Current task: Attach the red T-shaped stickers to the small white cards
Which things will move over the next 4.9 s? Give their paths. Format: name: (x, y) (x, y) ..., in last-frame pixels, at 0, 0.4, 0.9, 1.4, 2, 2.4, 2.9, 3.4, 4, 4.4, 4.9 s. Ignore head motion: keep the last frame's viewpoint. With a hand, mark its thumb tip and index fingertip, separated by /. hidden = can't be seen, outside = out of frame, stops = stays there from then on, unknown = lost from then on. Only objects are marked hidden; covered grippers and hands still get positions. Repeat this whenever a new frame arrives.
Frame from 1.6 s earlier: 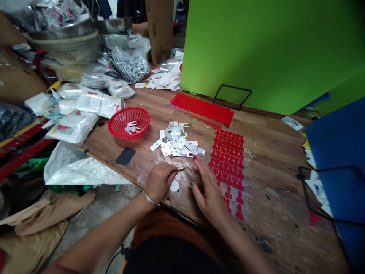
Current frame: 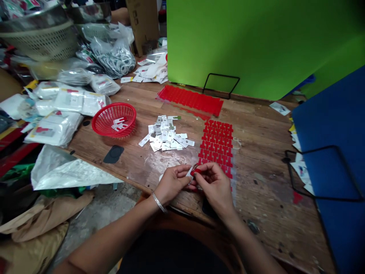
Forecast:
small white card: (191, 170) (191, 171) (191, 170) (192, 170) (193, 172) (195, 181) (193, 178) (179, 174) (172, 182) (120, 118) hidden
red T-shaped sticker: (196, 172) (196, 172) (196, 172) (195, 168) (197, 168) (197, 175) (196, 177) (182, 169) (178, 179) (124, 116) hidden
left hand: (200, 177)/(196, 170) (200, 178)/(199, 170) (199, 177)/(198, 171) (199, 174)/(196, 170) (202, 176)/(197, 171) (202, 180)/(200, 175) (200, 182)/(199, 178) (187, 174)/(186, 174) (177, 179)/(179, 180) (120, 119)/(122, 113) (191, 182)/(195, 179)
right hand: (195, 172)/(200, 170) (195, 172)/(199, 171) (194, 172)/(198, 171) (199, 172)/(199, 172) (198, 168)/(201, 171) (201, 168)/(206, 163) (197, 170)/(196, 174) (187, 171)/(184, 165) (176, 182)/(175, 179) (201, 168)/(198, 162) (221, 178)/(219, 180)

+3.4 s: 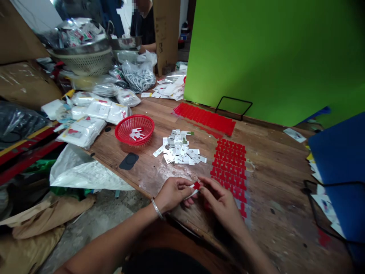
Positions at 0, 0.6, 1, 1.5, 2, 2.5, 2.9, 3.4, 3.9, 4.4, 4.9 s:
small white card: (193, 190) (186, 197) (145, 130) hidden hidden hidden hidden hidden hidden hidden hidden
red T-shaped sticker: (197, 186) (192, 195) (149, 128) hidden hidden hidden hidden hidden hidden hidden hidden
small white card: (202, 158) (202, 158) (202, 158) (202, 158) (202, 158) (202, 158) (202, 158) (203, 161) (191, 178) (205, 193) (207, 194)
red T-shaped sticker: hidden hidden hidden (220, 213) (220, 213) (223, 214) (243, 212) (223, 207) (220, 201) (212, 197) (212, 196)
left hand: (203, 192)/(199, 192) (192, 196)/(192, 197) (145, 131)/(147, 126) (205, 201)/(208, 198) (219, 219)/(224, 216) (221, 219)/(222, 216) (223, 219)/(222, 214) (200, 161)/(202, 158) (189, 175)/(195, 180) (215, 201)/(208, 191) (217, 203)/(214, 193)
right hand: (202, 189)/(198, 182) (191, 198)/(189, 195) (216, 187)/(213, 180) (236, 201)/(234, 204) (230, 210)/(227, 212) (229, 211)/(224, 215) (245, 211)/(247, 210) (229, 205)/(233, 206) (220, 200)/(226, 200) (212, 196)/(218, 197) (212, 196)/(218, 197)

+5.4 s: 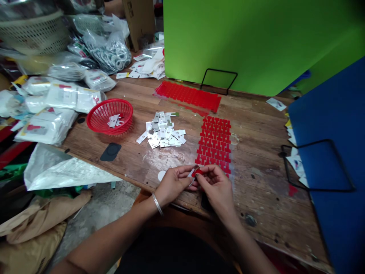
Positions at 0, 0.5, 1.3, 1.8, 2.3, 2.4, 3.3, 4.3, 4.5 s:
small white card: (192, 171) (193, 171) (195, 173) (196, 180) (152, 147) (117, 121) hidden hidden hidden
red T-shaped sticker: (197, 172) (196, 171) (198, 170) (198, 175) (159, 145) (126, 120) hidden hidden hidden
small white card: hidden hidden hidden hidden hidden hidden (178, 160) (186, 160) (197, 162)
left hand: (200, 178)/(199, 169) (200, 174)/(198, 168) (203, 177)/(201, 169) (204, 180)/(201, 174) (156, 148)/(156, 145) (126, 126)/(126, 121) (180, 162)/(183, 162) (187, 165)/(185, 162) (202, 166)/(194, 163)
right hand: (196, 172)/(202, 172) (199, 172)/(200, 172) (202, 168)/(204, 172) (201, 173)/(206, 168) (188, 161)/(185, 165) (186, 151)/(184, 152) (192, 172)/(188, 164) (230, 176)/(227, 175) (222, 180)/(220, 181)

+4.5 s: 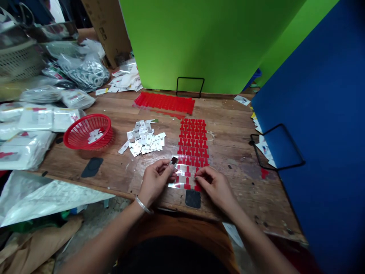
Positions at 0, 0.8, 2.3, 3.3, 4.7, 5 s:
small white card: (173, 162) (175, 151) (172, 159) (173, 160) (174, 168) (164, 166)
red T-shaped sticker: hidden (183, 158) (172, 160) (173, 160) (171, 161) (162, 161)
left hand: (176, 165)/(172, 164) (177, 152)/(173, 150) (178, 165)/(177, 158) (179, 166)/(180, 158) (178, 165)/(179, 163) (163, 160)/(166, 158)
right hand: (200, 175)/(199, 177) (186, 157)/(185, 158) (176, 160)/(181, 158) (176, 161)/(181, 159) (176, 160)/(182, 156) (169, 159)/(170, 161)

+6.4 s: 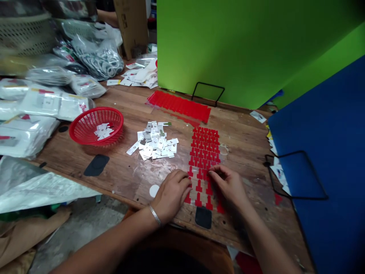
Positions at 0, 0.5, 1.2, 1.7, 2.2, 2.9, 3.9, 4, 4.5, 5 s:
small white card: hidden hidden hidden (170, 140) (164, 151) (182, 178) (183, 178) (183, 178) (183, 176) (185, 178)
red T-shaped sticker: hidden (206, 170) (218, 174) (201, 178) (198, 178) (189, 181) (188, 181) (189, 181) stops
left hand: (191, 186)/(193, 185) (199, 184)/(201, 174) (200, 185)/(201, 172) (172, 142)/(170, 140) (164, 154)/(164, 156) (192, 189)/(185, 176) (191, 189)/(187, 176) (191, 188)/(187, 177) (191, 184)/(187, 177) (194, 185)/(188, 179)
right hand: (210, 170)/(209, 172) (208, 171)/(206, 172) (220, 168)/(222, 168) (203, 175)/(209, 174) (198, 178)/(204, 177) (188, 181)/(194, 180) (187, 182)/(191, 181) (187, 182)/(191, 181) (190, 182)/(190, 182) (192, 178)/(194, 180)

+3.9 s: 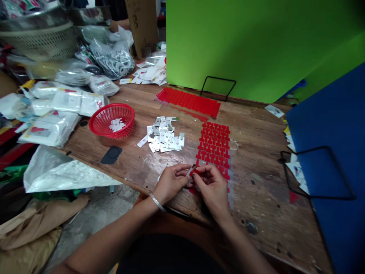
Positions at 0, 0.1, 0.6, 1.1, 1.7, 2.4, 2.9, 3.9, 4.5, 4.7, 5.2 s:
small white card: (190, 170) (190, 171) (190, 169) (193, 171) (194, 180) (115, 113) (120, 121) stops
red T-shaped sticker: (195, 172) (195, 171) (194, 169) (196, 169) (197, 175) (118, 109) hidden hidden hidden hidden hidden
small white card: hidden hidden hidden hidden hidden hidden (163, 136) (184, 174) (187, 165) (202, 166) (210, 163)
left hand: (197, 179)/(194, 168) (197, 178)/(193, 168) (197, 174)/(193, 168) (200, 175)/(194, 170) (202, 177)/(198, 173) (122, 114)/(122, 108) (166, 136)/(160, 132) (181, 173)/(182, 174) (185, 166)/(185, 166) (206, 167)/(200, 167) (210, 162)/(210, 161)
right hand: (193, 172)/(198, 172) (193, 172)/(198, 172) (196, 172)/(196, 172) (198, 169)/(201, 171) (200, 171)/(200, 173) (185, 165)/(182, 165) (196, 174)/(192, 175) (192, 177)/(185, 170) (230, 168)/(228, 167) (228, 169)/(225, 169) (224, 169)/(220, 169)

